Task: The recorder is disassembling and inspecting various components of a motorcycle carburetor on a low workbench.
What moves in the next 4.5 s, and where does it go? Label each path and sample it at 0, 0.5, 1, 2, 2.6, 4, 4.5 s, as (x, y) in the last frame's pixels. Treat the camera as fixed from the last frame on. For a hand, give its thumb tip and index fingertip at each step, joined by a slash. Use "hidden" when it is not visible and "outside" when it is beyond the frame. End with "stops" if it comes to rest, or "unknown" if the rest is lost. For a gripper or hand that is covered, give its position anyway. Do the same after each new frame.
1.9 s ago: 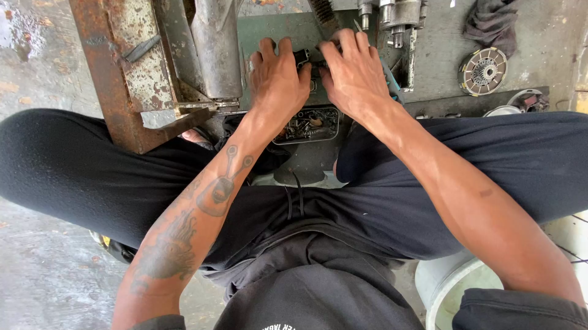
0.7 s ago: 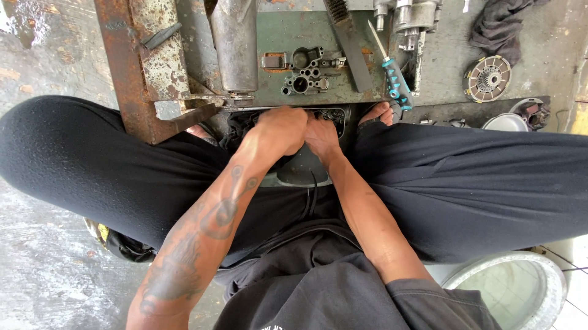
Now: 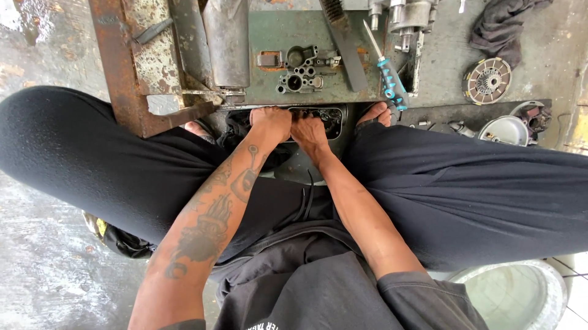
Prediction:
small flat metal plate: hidden (301, 116) (340, 103) (336, 84) (342, 83) stops
left hand: (278, 133)/(278, 125) (284, 124)/(286, 114) (328, 101)/(329, 110) (315, 81)/(313, 56) (290, 83)/(312, 47) (307, 96)/(308, 61) (328, 86)/(333, 68)
right hand: (299, 125)/(298, 121) (309, 124)/(313, 116) (351, 104)/(343, 105) (337, 97)/(343, 76) (333, 94)/(331, 85) (296, 127)/(295, 119) (330, 136)/(331, 128)

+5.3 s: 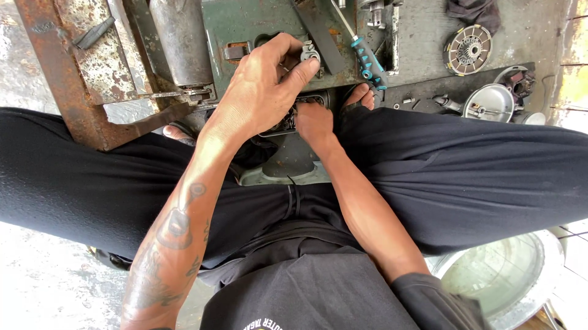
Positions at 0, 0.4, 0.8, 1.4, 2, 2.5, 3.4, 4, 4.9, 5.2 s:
metal shaft with lobed head: (309, 53) (304, 55) (304, 54) (298, 43) (302, 44) (307, 48) (305, 48) (291, 45) (296, 52) (297, 50)
left hand: (313, 65)/(302, 51) (311, 65)/(299, 51) (310, 62)/(299, 46) (304, 48)/(294, 38) (308, 53)/(295, 42) (309, 60)/(300, 37) (310, 61)/(296, 38) (301, 57)/(287, 38) (301, 66)/(287, 47) (303, 64)/(288, 46)
right hand: (296, 116)/(302, 112) (300, 125)/(301, 122) (301, 124)/(298, 121) (323, 109)/(322, 98) (316, 80)/(320, 66) (336, 78)/(332, 68) (319, 77)/(321, 56) (316, 80)/(319, 63) (293, 123)/(287, 110) (294, 126)/(295, 118)

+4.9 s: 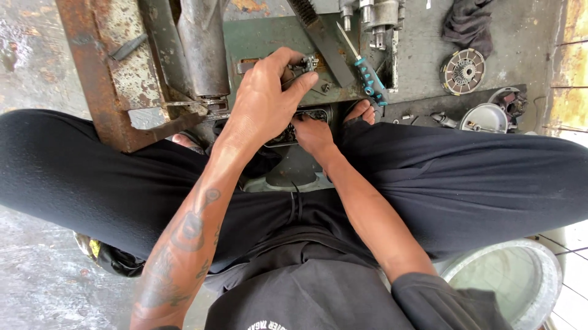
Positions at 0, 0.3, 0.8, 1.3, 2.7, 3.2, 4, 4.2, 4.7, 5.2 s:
metal shaft with lobed head: (308, 64) (309, 62) (308, 60) (311, 61) (312, 63) (313, 64) (311, 63) (313, 68) (332, 67) (319, 66)
steel coil spring: hidden hidden hidden hidden hidden hidden hidden hidden (361, 86) (349, 91)
left hand: (312, 77)/(299, 60) (314, 74)/(300, 58) (316, 72)/(304, 59) (316, 73)/(303, 57) (317, 77)/(305, 62) (317, 77)/(307, 61) (318, 78)/(299, 59) (323, 89)/(299, 64) (346, 91)/(338, 62) (339, 80)/(334, 71)
right hand: (297, 132)/(291, 119) (298, 134)/(299, 127) (314, 126)/(317, 127) (313, 127)/(318, 128) (307, 123)/(309, 125) (306, 120)/(309, 123) (306, 122)/(310, 121) (310, 121)/(304, 134) (382, 78)/(353, 84) (369, 81)/(346, 84)

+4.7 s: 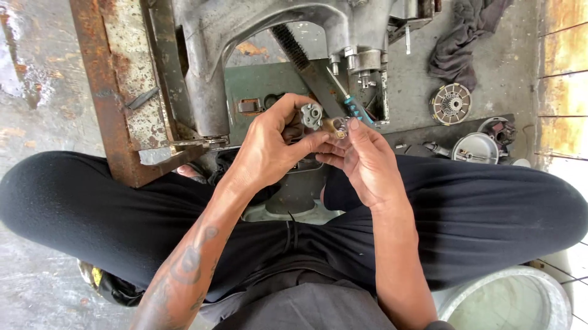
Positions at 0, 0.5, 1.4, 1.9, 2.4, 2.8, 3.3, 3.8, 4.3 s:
metal shaft with lobed head: (311, 116) (300, 114) (306, 122) (314, 140) (292, 107) (289, 102) (291, 98) (325, 96) (312, 81)
steel coil spring: (340, 128) (329, 134) (332, 149) (356, 123) (331, 117) (318, 114) (340, 114) (393, 74) (388, 79)
left hand: (324, 135)/(316, 111) (318, 126)/(313, 117) (314, 122)/(324, 121) (300, 145)/(310, 131) (290, 116)/(290, 103) (292, 113)/(286, 100) (296, 110)/(297, 93) (326, 118)/(333, 81) (307, 93)/(318, 59)
right hand: (358, 122)/(333, 126) (346, 124)/(327, 126) (343, 129)/(333, 159) (368, 111)/(355, 132) (333, 125)/(337, 120) (316, 121)/(324, 112) (339, 126)/(339, 118) (382, 88)/(371, 77) (343, 85)/(347, 91)

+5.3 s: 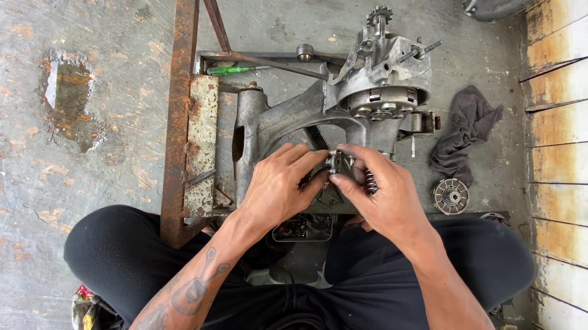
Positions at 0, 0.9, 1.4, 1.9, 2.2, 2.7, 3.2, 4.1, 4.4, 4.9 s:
metal shaft with lobed head: (334, 162) (340, 165) (343, 166) (343, 167) stops
steel coil spring: (370, 182) (377, 186) (386, 178) (379, 175) (379, 179) (381, 180) (379, 179) (374, 179) stops
left hand: (323, 177)/(324, 153) (332, 172)/(333, 160) (336, 178)/(333, 161) (335, 179)/(332, 162) stops
right hand: (333, 182)/(340, 150) (341, 183)/(348, 150) (357, 166)/(356, 163) (351, 171)/(352, 161) (355, 169)/(350, 166) (355, 167)/(349, 169) (354, 169)/(350, 164) (351, 167)/(350, 163) stops

